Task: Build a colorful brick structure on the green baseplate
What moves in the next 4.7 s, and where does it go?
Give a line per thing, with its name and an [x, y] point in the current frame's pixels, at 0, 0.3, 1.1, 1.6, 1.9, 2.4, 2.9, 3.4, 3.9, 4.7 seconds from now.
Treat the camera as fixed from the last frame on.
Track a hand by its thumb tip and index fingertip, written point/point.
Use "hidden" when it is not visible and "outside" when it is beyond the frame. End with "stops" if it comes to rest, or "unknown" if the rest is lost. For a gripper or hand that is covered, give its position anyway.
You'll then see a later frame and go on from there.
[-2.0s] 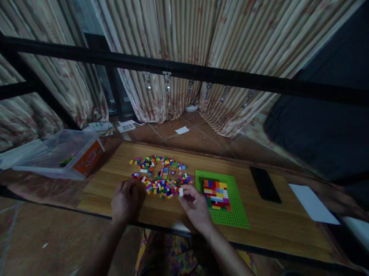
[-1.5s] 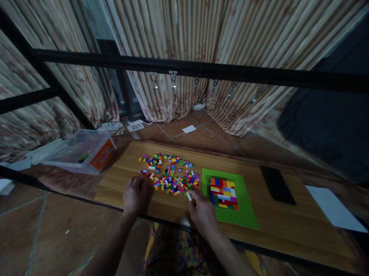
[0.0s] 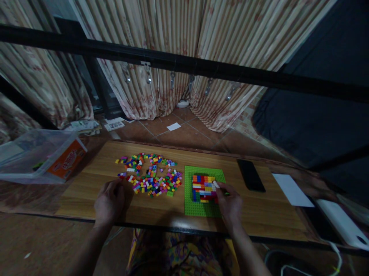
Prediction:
white brick: [216, 185] [201, 185] [195, 184] [198, 184] [198, 184] [197, 184] [198, 184] hidden hidden hidden
long white brick: [131, 169] [131, 169] [131, 169] [131, 169] [131, 169] [131, 169] [131, 169] [131, 169] [129, 172] [182, 187]
left hand: [122, 186]/[122, 181] [122, 187]/[122, 181] [190, 179]/[192, 173] [194, 178]/[198, 174] [195, 178]/[198, 174] [194, 178]/[198, 174] [185, 174]/[188, 169] [128, 195]/[131, 190] [128, 197]/[133, 191] [131, 195]/[133, 190]
right hand: [218, 188]/[216, 184] [206, 187]/[201, 184] [200, 183]/[195, 183] [206, 178]/[205, 174] [203, 178]/[204, 173] [201, 179]/[202, 174] [213, 174]/[209, 171] [177, 186]/[173, 184] [134, 173]/[132, 173] [186, 190]/[180, 187]

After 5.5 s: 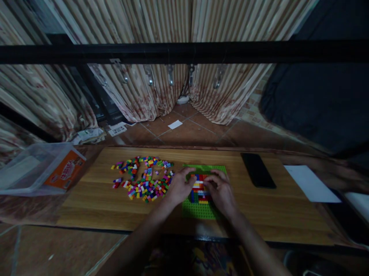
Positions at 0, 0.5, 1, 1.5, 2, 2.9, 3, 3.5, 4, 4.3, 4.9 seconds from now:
small lavender brick: hidden hidden hidden hidden hidden [144, 177] [141, 182] [147, 195] [167, 207] [205, 195] [214, 182]
small yellow brick: hidden hidden hidden hidden hidden hidden [141, 187] [143, 199] [163, 213] [167, 213] [169, 211]
left hand: [194, 178]/[197, 170] [199, 178]/[203, 176] [192, 178]/[195, 172] [128, 199]/[129, 191] [127, 196]/[128, 187] [128, 197]/[128, 187] [134, 195]/[137, 187] [147, 199]/[151, 194] [164, 211]/[167, 211] [167, 210]/[171, 207] [169, 210]/[172, 208]
right hand: [206, 181]/[204, 182] [205, 180]/[205, 176] [211, 178]/[212, 171] [190, 192]/[187, 190] [159, 167]/[158, 164] [146, 180]/[147, 175] [144, 185]/[145, 178] [149, 196]/[149, 190] [167, 205]/[167, 203] [207, 197]/[206, 192] [216, 181]/[212, 182]

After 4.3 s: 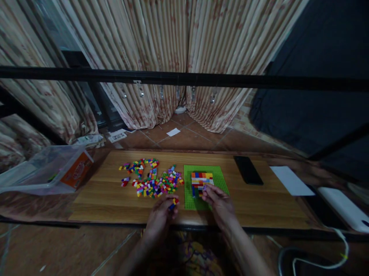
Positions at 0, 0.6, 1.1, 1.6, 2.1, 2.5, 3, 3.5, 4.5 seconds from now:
small lavender brick: [205, 187] [212, 179] [212, 178] [211, 177] [212, 179] hidden hidden hidden hidden
small yellow brick: [174, 202] [174, 203] [175, 204] [175, 203] [179, 200] [182, 198] [185, 202] [174, 200] [174, 201]
small red brick: hidden hidden hidden hidden hidden [185, 200] [188, 202] [212, 188] [206, 179]
left hand: [174, 199]/[177, 198] [175, 201]/[176, 201] [176, 201]/[177, 202] [175, 202]/[177, 202] [179, 196]/[181, 197] [183, 200]/[183, 194] [186, 204]/[186, 198] [175, 202]/[175, 196] [174, 202]/[175, 198]
right hand: [207, 188]/[206, 185] [213, 178]/[210, 179] [213, 176]/[213, 174] [210, 173]/[209, 173] [212, 174]/[211, 173] [195, 195]/[192, 192] [189, 202]/[187, 202] [213, 188]/[212, 186] [209, 179]/[207, 179]

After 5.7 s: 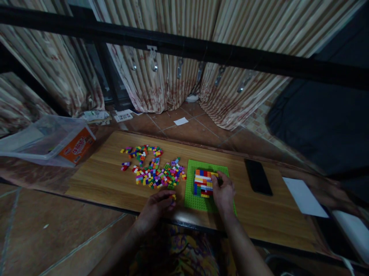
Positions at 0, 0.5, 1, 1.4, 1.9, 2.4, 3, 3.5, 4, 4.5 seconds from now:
small yellow-orange brick: hidden hidden [183, 176] [174, 184] [172, 200] [171, 199] [162, 194] [163, 194] [163, 194] [178, 200]
left hand: [175, 199]/[175, 193] [172, 199]/[172, 193] [156, 187]/[159, 180] [160, 188]/[162, 177] [173, 201]/[175, 203] [172, 197]/[173, 197] [164, 193]/[164, 194] [165, 193]/[164, 195] [165, 194]/[164, 196] [177, 200]/[176, 198]
right hand: [214, 176]/[217, 173] [212, 180]/[210, 176] [184, 178]/[182, 174] [176, 187]/[174, 178] [172, 202]/[173, 204] [192, 194]/[191, 191] [218, 181]/[217, 179] [215, 179]/[215, 177] [213, 178]/[215, 176] [208, 193]/[206, 189]

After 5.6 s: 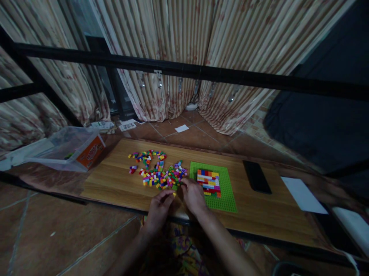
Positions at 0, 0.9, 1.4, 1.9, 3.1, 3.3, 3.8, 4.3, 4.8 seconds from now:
small light purple brick: hidden hidden hidden hidden hidden hidden [182, 170] [182, 171] [219, 192]
left hand: [176, 195]/[176, 193] [184, 198]/[186, 196] [183, 198]/[186, 196] [183, 198]/[186, 197] [181, 201]/[184, 200] [170, 201]/[173, 199] [163, 199]/[166, 199] [163, 199]/[166, 197] [172, 191]/[177, 186]
right hand: [184, 185]/[178, 183] [223, 182]/[220, 180] [221, 180]/[218, 178] [218, 179]/[218, 177] [219, 174]/[218, 177] [225, 174]/[222, 176] [184, 173]/[178, 171] [184, 172]/[179, 170] [218, 193]/[216, 188]

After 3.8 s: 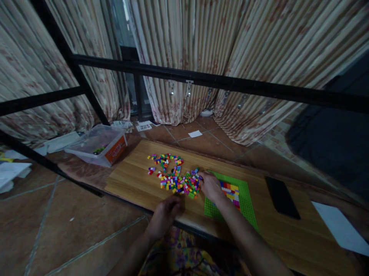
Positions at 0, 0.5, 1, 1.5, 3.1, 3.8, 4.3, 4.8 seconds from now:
small light purple brick: [199, 177] [200, 178] [240, 207] [238, 195] [235, 191] [238, 192] hidden hidden
left hand: [181, 205]/[183, 205] [181, 205]/[183, 203] [188, 198]/[193, 193] [190, 196]/[194, 196] [228, 193]/[235, 189] [232, 193]/[235, 198] [231, 195]/[232, 198] [230, 197]/[233, 194]
right hand: [201, 180]/[194, 178] [202, 180]/[197, 177] [240, 208]/[236, 202] [241, 196]/[238, 193] [233, 191]/[236, 189] [241, 186]/[237, 192] [233, 190]/[233, 188] [239, 187]/[236, 191]

